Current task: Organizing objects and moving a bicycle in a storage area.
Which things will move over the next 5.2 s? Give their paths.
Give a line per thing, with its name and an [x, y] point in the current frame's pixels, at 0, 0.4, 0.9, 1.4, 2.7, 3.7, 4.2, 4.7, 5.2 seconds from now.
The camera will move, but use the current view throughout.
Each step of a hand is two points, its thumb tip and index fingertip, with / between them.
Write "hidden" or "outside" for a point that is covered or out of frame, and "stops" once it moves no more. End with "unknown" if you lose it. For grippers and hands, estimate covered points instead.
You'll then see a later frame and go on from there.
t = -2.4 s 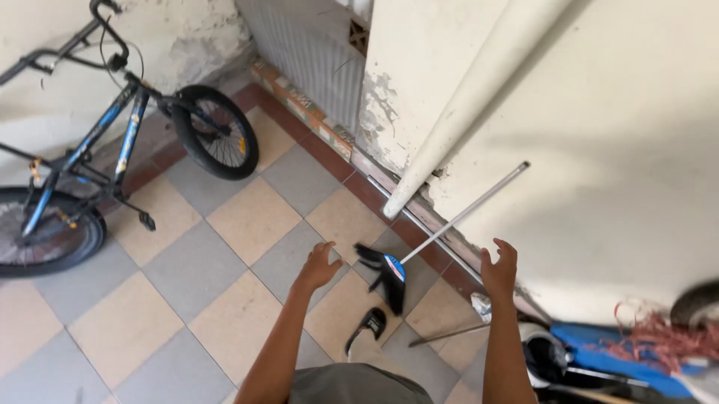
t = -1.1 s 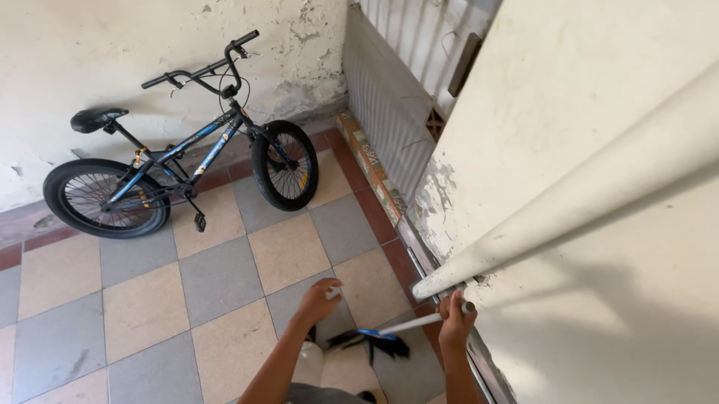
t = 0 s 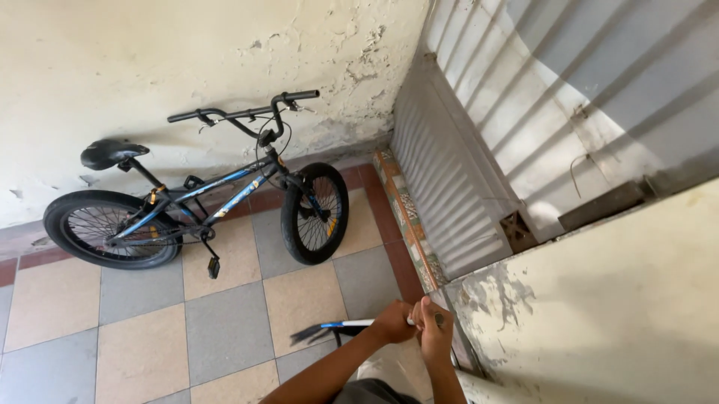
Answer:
broom with blue head and black bristles: [357, 323] [385, 245] [403, 169] [373, 131] [348, 135] [395, 276] [406, 266] [373, 221] [401, 340]
left hand: [420, 328]/[419, 325] [434, 253]/[435, 251] [439, 197]/[440, 195] [400, 166]/[399, 161] [372, 173]/[372, 172] [402, 314]/[403, 316] [394, 290]/[391, 287] [375, 272]/[373, 271] [372, 336]/[387, 337]
right hand: [425, 298]/[423, 325] [452, 216]/[450, 241] [451, 162]/[445, 177] [398, 144]/[401, 152] [369, 145]/[371, 154] [417, 286]/[409, 300] [396, 245]/[395, 271] [383, 257]/[371, 268] [396, 297]/[386, 308]

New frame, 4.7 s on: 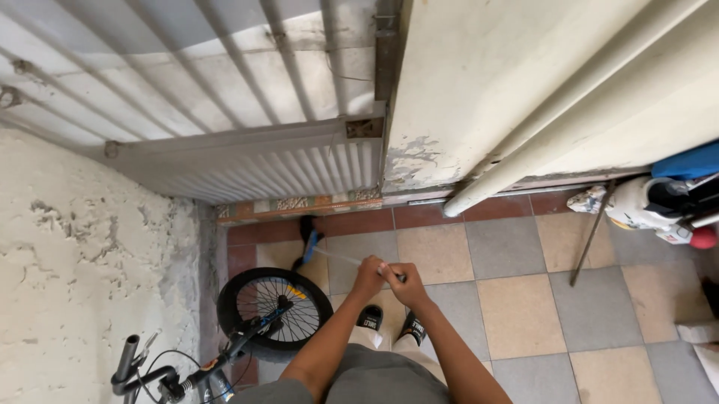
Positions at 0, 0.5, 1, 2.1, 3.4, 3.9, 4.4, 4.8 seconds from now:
broom with blue head and black bristles: [330, 255] [461, 255] [412, 245] [487, 233] [489, 222] [466, 203] [508, 232] [464, 206]
left hand: [387, 266]/[385, 267] [448, 281]/[450, 265] [447, 278]/[442, 274] [517, 270]/[501, 271] [532, 257]/[528, 255] [498, 238]/[487, 241] [526, 267]/[521, 269] [506, 238]/[494, 244]
right hand: [381, 267]/[388, 282] [428, 267]/[436, 279] [446, 269]/[454, 291] [527, 262]/[527, 284] [544, 245]/[530, 260] [516, 232]/[508, 246] [538, 242]/[534, 260] [516, 236]/[510, 254]

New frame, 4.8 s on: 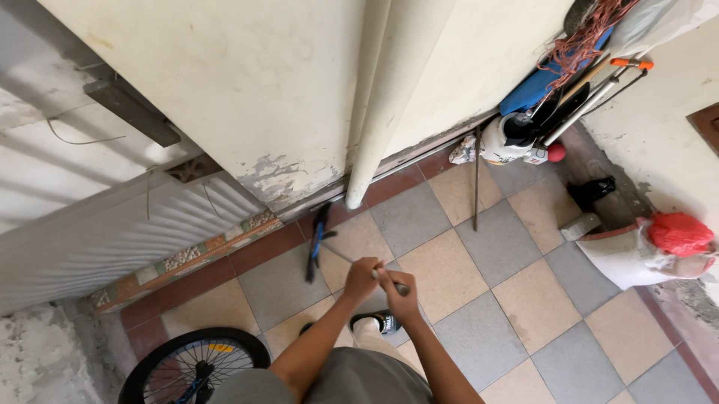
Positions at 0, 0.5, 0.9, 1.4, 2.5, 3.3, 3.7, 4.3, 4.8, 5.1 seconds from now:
broom with blue head and black bristles: [335, 251] [345, 253] [385, 270] [346, 250] [354, 244] [440, 275] [486, 292] [421, 225] [506, 316] [534, 323]
left hand: [387, 264]/[380, 272] [398, 268]/[391, 272] [415, 295]/[414, 294] [404, 258]/[396, 273] [419, 262]/[404, 271] [463, 305]/[459, 301] [471, 302]/[465, 294] [433, 279]/[433, 272] [471, 336]/[467, 331] [493, 349]/[495, 344]
right hand: [383, 271]/[384, 288] [393, 272]/[397, 289] [412, 279]/[408, 298] [408, 268]/[412, 290] [432, 265]/[426, 286] [462, 290]/[470, 313] [465, 284]/[472, 303] [447, 278]/[442, 288] [454, 324]/[460, 343] [486, 336]/[492, 350]

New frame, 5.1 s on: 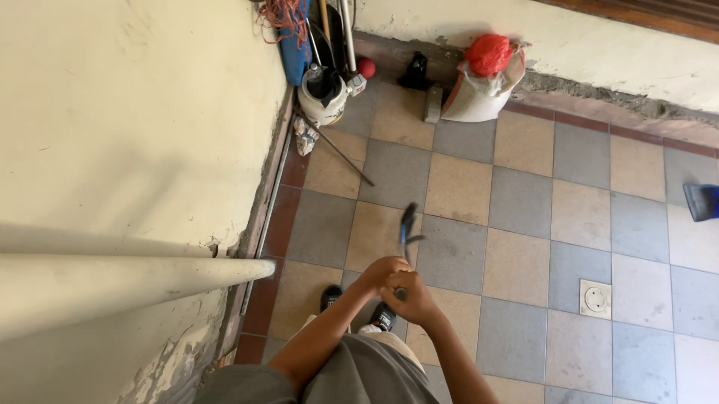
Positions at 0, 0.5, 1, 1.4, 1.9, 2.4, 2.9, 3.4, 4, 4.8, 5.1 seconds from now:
broom with blue head and black bristles: [403, 245] [273, 221] [386, 239] [333, 230] [299, 240] [456, 280] [422, 260] [376, 219] [494, 188] [380, 70] [439, 77]
left hand: [408, 284]/[407, 279] [329, 243]/[319, 250] [369, 271]/[379, 260] [364, 264]/[372, 256] [341, 272]/[341, 266] [452, 319]/[454, 310] [449, 293]/[442, 291] [413, 252]/[410, 247] [482, 225]/[477, 221] [401, 119]/[399, 117] [443, 117]/[440, 116]
right hand: [382, 295]/[395, 299] [318, 253]/[327, 258] [349, 267]/[358, 277] [358, 258]/[372, 275] [332, 276]/[348, 284] [438, 328]/[454, 339] [451, 315]/[465, 325] [419, 256]/[430, 262] [467, 200]/[476, 203] [396, 101]/[410, 106] [432, 90]/[444, 91]

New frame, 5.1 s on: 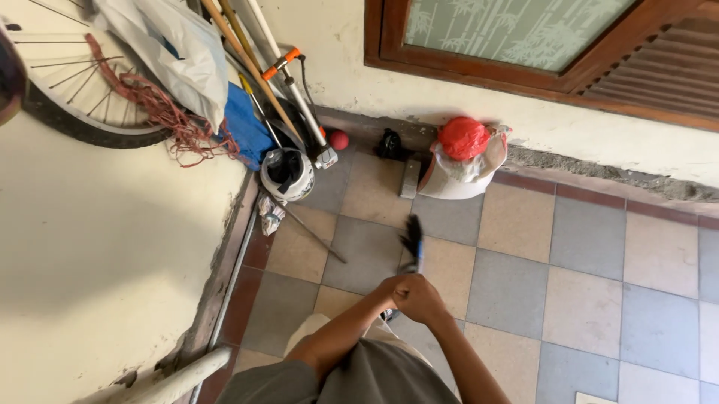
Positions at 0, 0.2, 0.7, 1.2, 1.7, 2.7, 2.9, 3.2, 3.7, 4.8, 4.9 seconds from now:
broom with blue head and black bristles: [417, 258] [462, 277] [384, 221] [354, 192] [423, 267] [388, 229] [423, 252] [492, 305] [448, 223] [594, 292] [575, 266]
left hand: [422, 296]/[420, 292] [434, 291]/[431, 290] [437, 250]/[437, 247] [391, 245]/[388, 239] [407, 276]/[409, 271] [396, 302]/[399, 297] [424, 315]/[426, 310] [445, 308]/[455, 308] [467, 274]/[468, 271] [577, 351]/[578, 346] [592, 338]/[578, 332]
right hand: [400, 293]/[413, 300] [398, 290]/[407, 294] [434, 246]/[449, 262] [373, 240]/[383, 248] [373, 259]/[377, 268] [391, 282]/[395, 291] [414, 290]/[418, 298] [423, 287]/[424, 289] [472, 255]/[477, 277] [593, 334]/[605, 350] [602, 327]/[610, 343]

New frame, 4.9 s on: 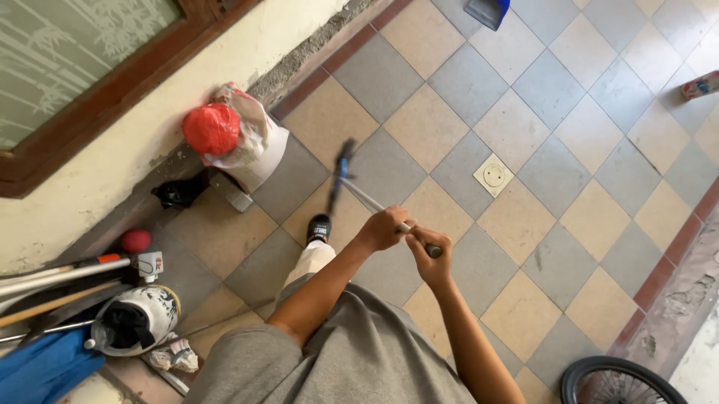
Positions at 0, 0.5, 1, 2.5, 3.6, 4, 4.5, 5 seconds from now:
broom with blue head and black bristles: [356, 189] [354, 176] [422, 181] [478, 154] [389, 123] [491, 145] [374, 163] [348, 161]
left hand: [413, 223]/[404, 224] [377, 218]/[373, 216] [413, 210]/[419, 205] [467, 191]/[459, 187] [424, 149]/[414, 150] [475, 176]/[464, 173] [434, 155]/[429, 153] [394, 146]/[393, 146]
right hand: [408, 237]/[421, 249] [364, 239]/[375, 242] [396, 225]/[400, 227] [454, 201]/[465, 204] [422, 137]/[429, 151] [448, 171]/[454, 177] [441, 130]/[452, 145] [406, 118]/[418, 132]

